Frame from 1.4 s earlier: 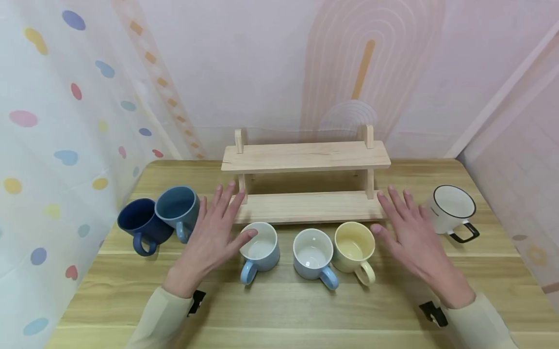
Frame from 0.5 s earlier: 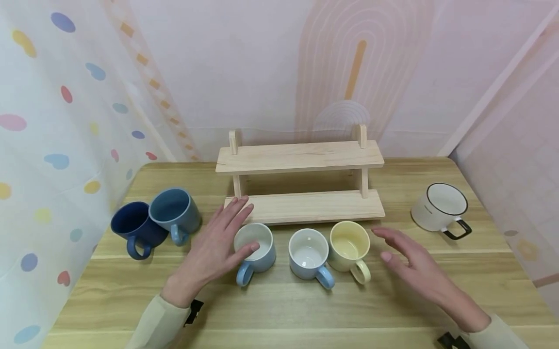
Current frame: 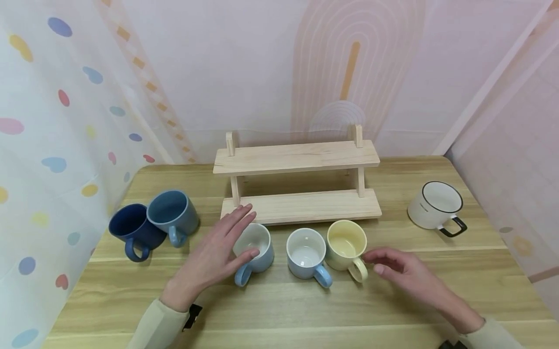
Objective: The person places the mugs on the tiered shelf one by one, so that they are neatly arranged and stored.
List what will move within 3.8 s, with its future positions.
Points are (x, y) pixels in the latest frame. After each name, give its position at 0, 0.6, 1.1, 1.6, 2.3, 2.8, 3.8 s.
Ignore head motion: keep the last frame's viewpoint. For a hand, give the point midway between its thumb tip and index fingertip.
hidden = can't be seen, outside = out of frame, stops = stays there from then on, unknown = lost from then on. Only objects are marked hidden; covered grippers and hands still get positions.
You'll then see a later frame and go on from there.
pale yellow mug: (346, 246) (346, 246) (348, 244) (363, 211) (365, 160) (356, 141) (346, 133)
left hand: (246, 231) (246, 236) (243, 234) (241, 233) (235, 230) (221, 232) (221, 234)
right hand: (354, 261) (345, 275) (348, 269) (360, 241) (354, 191) (344, 166) (333, 153)

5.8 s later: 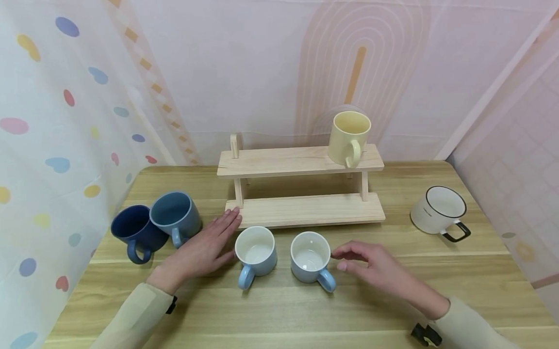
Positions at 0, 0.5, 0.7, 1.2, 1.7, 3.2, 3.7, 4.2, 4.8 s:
light blue mug with white interior: (310, 258) (310, 258) (310, 258) (310, 258) (314, 245) (321, 172) (317, 154) (312, 140) hidden
right hand: (321, 258) (314, 283) (312, 287) (316, 285) (318, 277) (313, 213) (305, 190) (299, 171) unknown

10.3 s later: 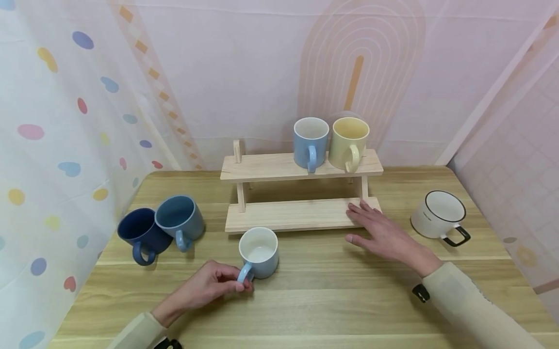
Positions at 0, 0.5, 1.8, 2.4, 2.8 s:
light blue mug with white interior: (259, 253) (253, 237) (243, 173) (253, 148) hidden
left hand: (235, 285) (231, 271) (240, 206) (249, 180) unknown

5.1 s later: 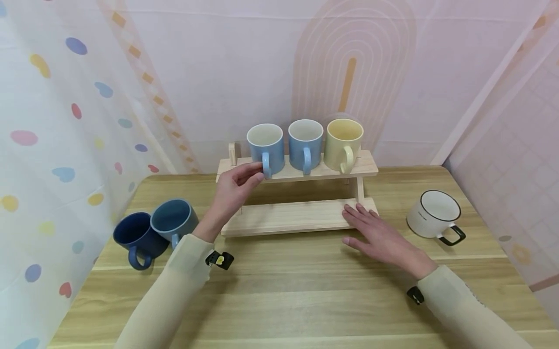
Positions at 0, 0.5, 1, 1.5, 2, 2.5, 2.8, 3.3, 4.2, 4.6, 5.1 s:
left hand: (252, 170) (238, 193) (238, 220) (235, 232) (234, 235) unknown

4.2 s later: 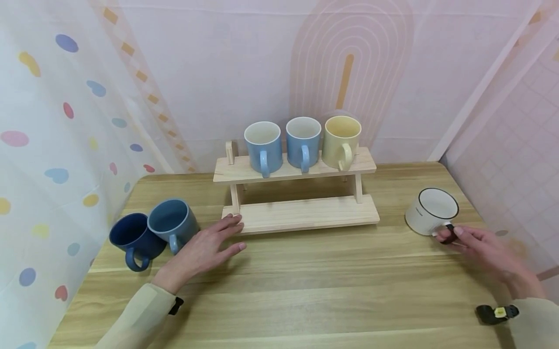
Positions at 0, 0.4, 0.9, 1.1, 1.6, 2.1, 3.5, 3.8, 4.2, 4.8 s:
white mug with black rim and handle: (432, 212) (431, 212) (422, 209) (417, 207) (404, 204) (390, 202) (339, 200) (332, 199) stops
right hand: (430, 233) (431, 234) (421, 235) (417, 234) (402, 231) (384, 228) (328, 226) (321, 223) (316, 221) (315, 219)

